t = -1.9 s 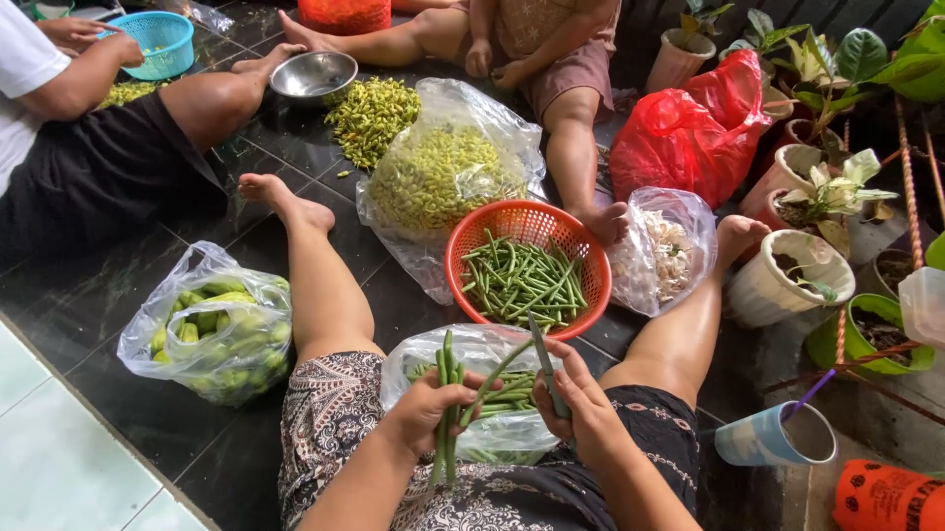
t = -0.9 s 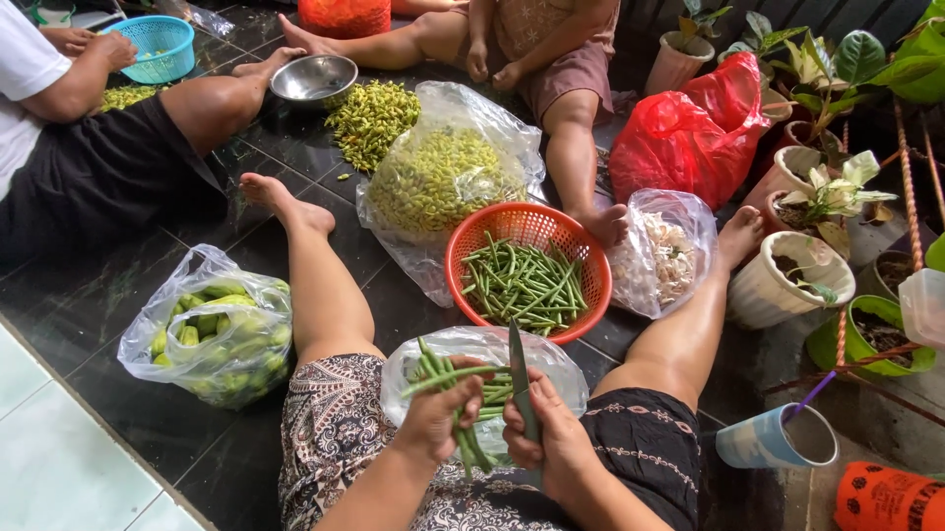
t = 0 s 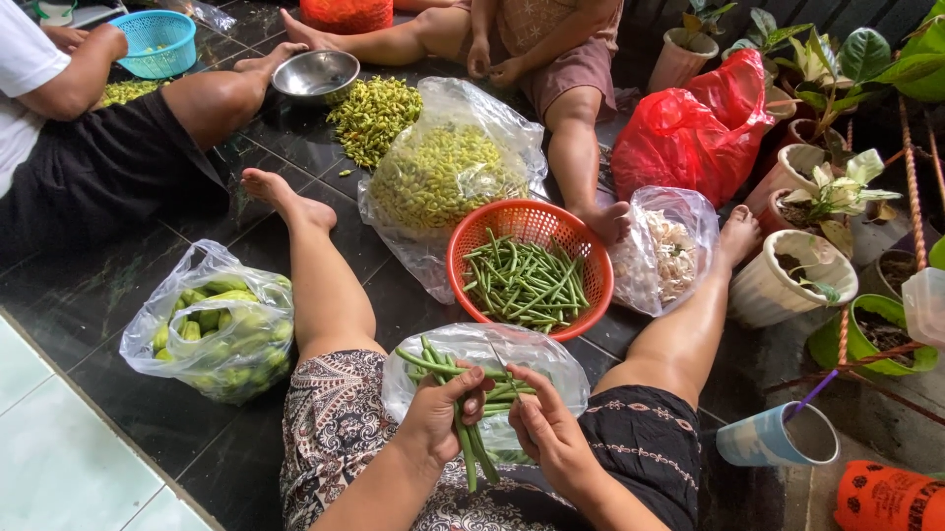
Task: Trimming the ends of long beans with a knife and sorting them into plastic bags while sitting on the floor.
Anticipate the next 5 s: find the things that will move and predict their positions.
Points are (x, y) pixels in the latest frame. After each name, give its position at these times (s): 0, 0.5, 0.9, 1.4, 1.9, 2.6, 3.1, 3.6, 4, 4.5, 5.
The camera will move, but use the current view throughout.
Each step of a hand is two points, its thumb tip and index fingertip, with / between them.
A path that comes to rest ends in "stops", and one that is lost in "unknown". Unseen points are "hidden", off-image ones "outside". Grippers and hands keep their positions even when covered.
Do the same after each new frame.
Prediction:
small knife: (515, 389) (513, 385) (512, 384) (522, 383) (534, 384) (574, 387) (583, 374) (570, 384) (559, 377) stops
bunch of green beans: (458, 407) (458, 408) (459, 406) (464, 416) (462, 389) (518, 332) (510, 369) (503, 370) (504, 371) (505, 370) (507, 380)
left hand: (483, 371)/(474, 376) (485, 375)/(479, 377) (492, 377)/(483, 381) (495, 385)/(501, 381) (486, 353)/(493, 351) (524, 284)/(534, 284) (536, 340)/(542, 335) (527, 337)/(515, 335) (526, 334)/(521, 339) (526, 337)/(526, 342) (530, 345)/(529, 349)
right hand: (525, 402)/(507, 370) (525, 401)/(509, 376) (523, 398)/(510, 381) (529, 389)/(517, 375) (543, 389)/(535, 358) (543, 389)/(571, 339) (563, 377)/(565, 348) (576, 385)/(567, 353) (565, 385)/(557, 352) (565, 386)/(556, 355) (568, 387)/(558, 371)

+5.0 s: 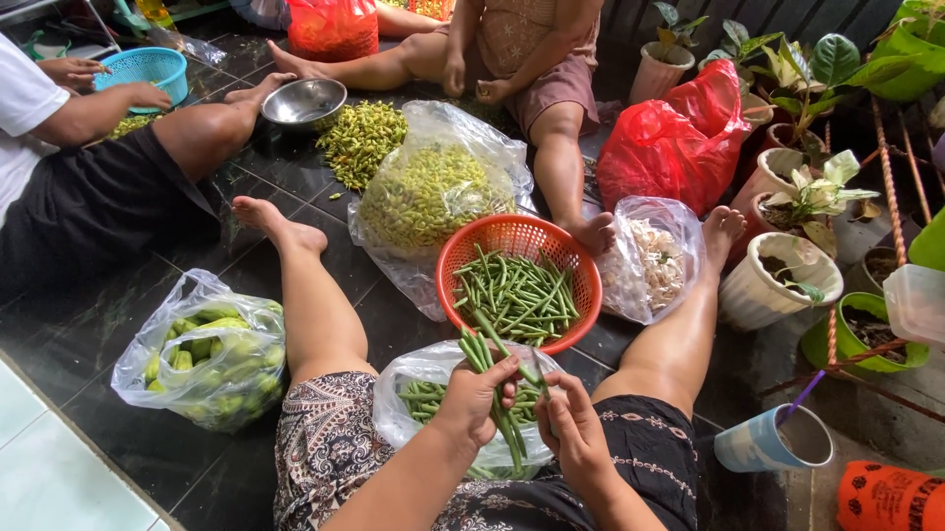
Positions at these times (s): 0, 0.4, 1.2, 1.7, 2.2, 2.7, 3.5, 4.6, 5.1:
small knife: (542, 386) (570, 384) (540, 397) (531, 394) (521, 398) (521, 396) (528, 396) (547, 398) (541, 412)
bunch of green beans: (496, 395) (468, 401) (428, 398) (458, 397) (464, 401) (464, 401) (464, 403) (490, 293) (425, 292)
left hand: (518, 359)/(517, 363) (503, 406)/(505, 405) (459, 413)/(471, 410) (478, 358)/(484, 355) (474, 355)/(481, 358) (475, 356)/(481, 362) (481, 365)/(478, 373) (501, 275)/(502, 271) (418, 261)/(425, 256)
right hand: (555, 400)/(546, 384) (577, 387)/(561, 369) (549, 402)/(529, 378) (538, 399)/(526, 377) (526, 415)/(517, 375) (531, 414)/(520, 382) (536, 403)/(522, 383) (541, 409)/(548, 401) (544, 423)/(532, 374)

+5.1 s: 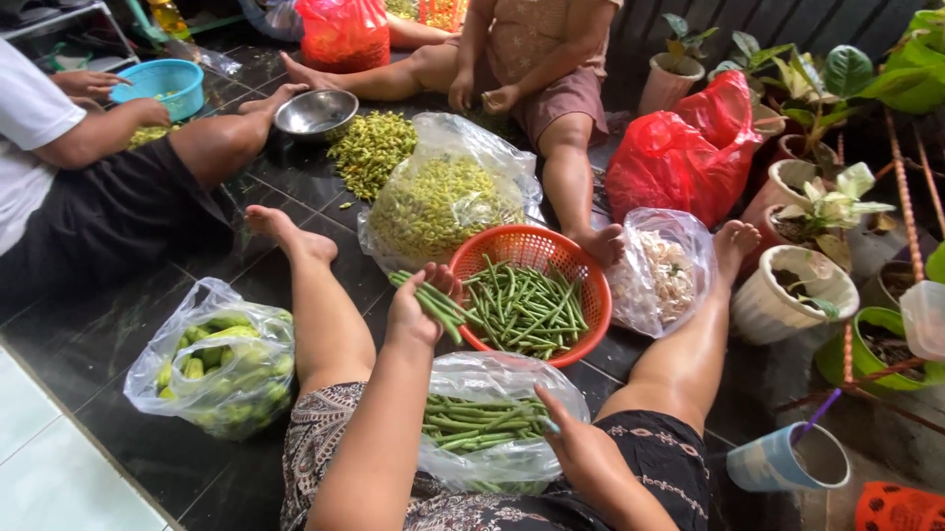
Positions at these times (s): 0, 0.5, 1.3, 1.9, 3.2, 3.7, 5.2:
small knife: (546, 425) (523, 386) (535, 392) (531, 399) (535, 399) (534, 398) (578, 393)
bunch of green beans: (431, 302) (453, 338) (464, 366) (468, 379) (475, 389) (480, 396) (438, 407)
left hand: (424, 271)/(431, 266) (453, 314)/(456, 296) (478, 338)/(481, 324) (497, 359)/(499, 340) (510, 369)/(496, 355) (514, 377)/(499, 363) (461, 432)/(503, 399)
right hand: (549, 436)/(537, 386) (536, 387)/(513, 363) (537, 416)/(539, 377) (536, 419)/(531, 381) (538, 417)/(533, 377) (540, 418)/(535, 377) (590, 396)/(559, 369)

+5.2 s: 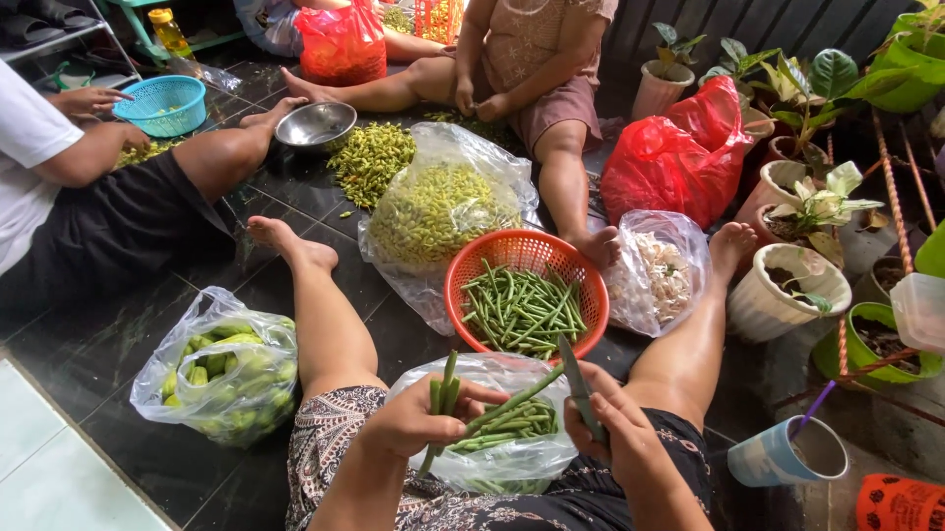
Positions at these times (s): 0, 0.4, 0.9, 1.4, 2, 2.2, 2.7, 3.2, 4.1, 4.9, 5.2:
small knife: (579, 391) (565, 400) (548, 408) (532, 414) (533, 411) (530, 405) (530, 397) (582, 382) (559, 397) (557, 390) (553, 387)
bunch of green beans: (442, 407) (425, 402) (453, 398) (477, 410) (472, 409) (469, 407) (470, 410) (484, 417) (503, 353) (497, 374) (497, 376)
left hand: (465, 431)/(505, 398) (449, 417)/(487, 400) (441, 362)/(476, 334) (497, 377)/(503, 368) (498, 379)/(501, 369) (498, 377)/(497, 369) (502, 381)/(499, 370) (518, 405)/(536, 380) (499, 299)/(511, 314) (525, 354)/(509, 356) (525, 358)/(511, 360)
right hand: (591, 393)/(560, 368) (576, 401)/(550, 368) (555, 413)/(537, 380) (537, 431)/(532, 391) (537, 429)/(529, 391) (538, 425)/(528, 388) (545, 414)/(526, 389) (594, 381)/(581, 365) (546, 409)/(548, 360) (565, 394)/(553, 357) (564, 400)/(554, 359)

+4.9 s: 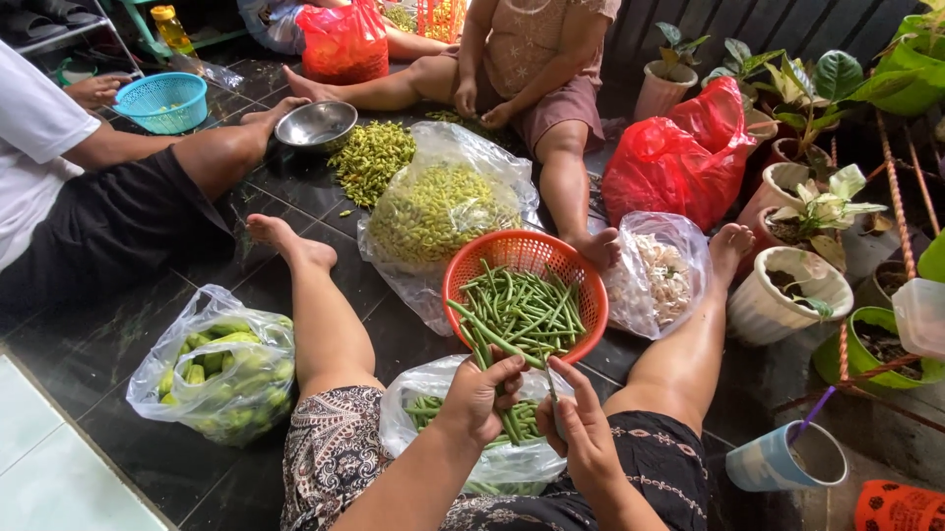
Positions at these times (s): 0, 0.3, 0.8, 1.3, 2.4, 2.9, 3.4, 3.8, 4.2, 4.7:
small knife: (554, 395) (550, 392) (551, 393) (556, 393) (549, 402) (566, 388) (563, 385) (594, 377) (577, 365) (574, 364)
bunch of green beans: (493, 378) (494, 380) (495, 388) (498, 391) (488, 399) (491, 404) (489, 407) (454, 401) (450, 403) (431, 385)
left hand: (522, 358)/(505, 359) (522, 362)/(507, 364) (524, 368)/(521, 371) (530, 375)/(524, 375) (516, 380)/(534, 361) (517, 406)/(555, 376) (520, 412)/(548, 383) (473, 423)/(493, 424) (457, 424)/(489, 424) (450, 387)/(458, 391)
right hand: (562, 399)/(550, 362) (560, 405)/(551, 364) (558, 409)/(550, 371) (560, 403)/(550, 377) (561, 406)/(537, 371) (544, 411)/(563, 360) (535, 409)/(556, 365) (577, 388)/(585, 355) (557, 384)/(566, 356) (555, 388)/(563, 364)

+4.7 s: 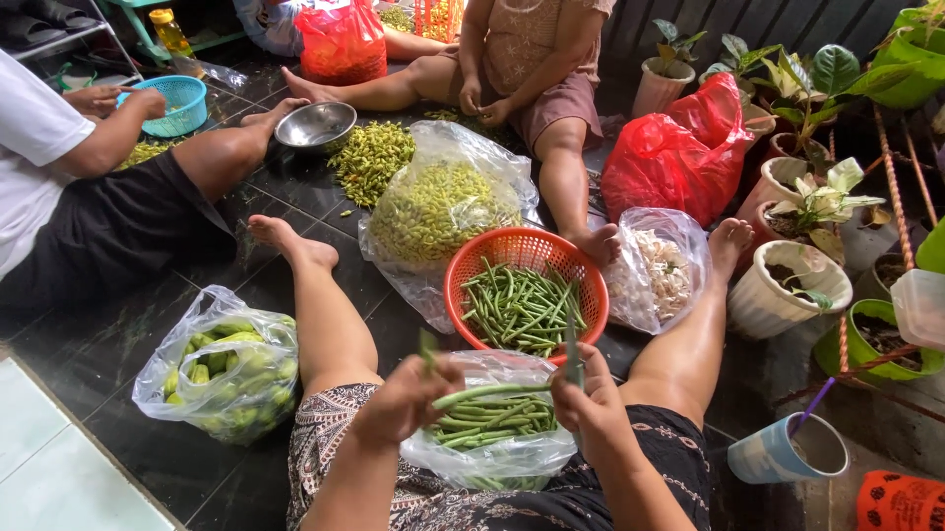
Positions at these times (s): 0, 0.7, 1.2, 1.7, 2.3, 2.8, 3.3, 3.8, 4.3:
small knife: (573, 358) (549, 380) (523, 393) (521, 394) (525, 381) (523, 388) (557, 382) (577, 391) (554, 357)
bunch of green beans: (431, 381) (478, 393) (474, 393) (472, 393) (474, 393) (480, 394) (485, 404) (502, 330) (501, 338)
left hand: (451, 383)/(458, 387) (508, 366)/(498, 369) (499, 361)/(490, 366) (497, 363)/(491, 368) (505, 370)/(488, 373) (508, 372)/(512, 366) (520, 394)/(533, 385) (506, 292)/(514, 292) (490, 294)/(519, 280)
right hand: (554, 383)/(563, 359) (550, 381)/(544, 364) (529, 411)/(526, 368) (526, 411)/(522, 371) (537, 404)/(525, 378) (538, 405)/(524, 390) (568, 387)/(552, 373) (584, 399)/(573, 373) (541, 368)/(546, 339)

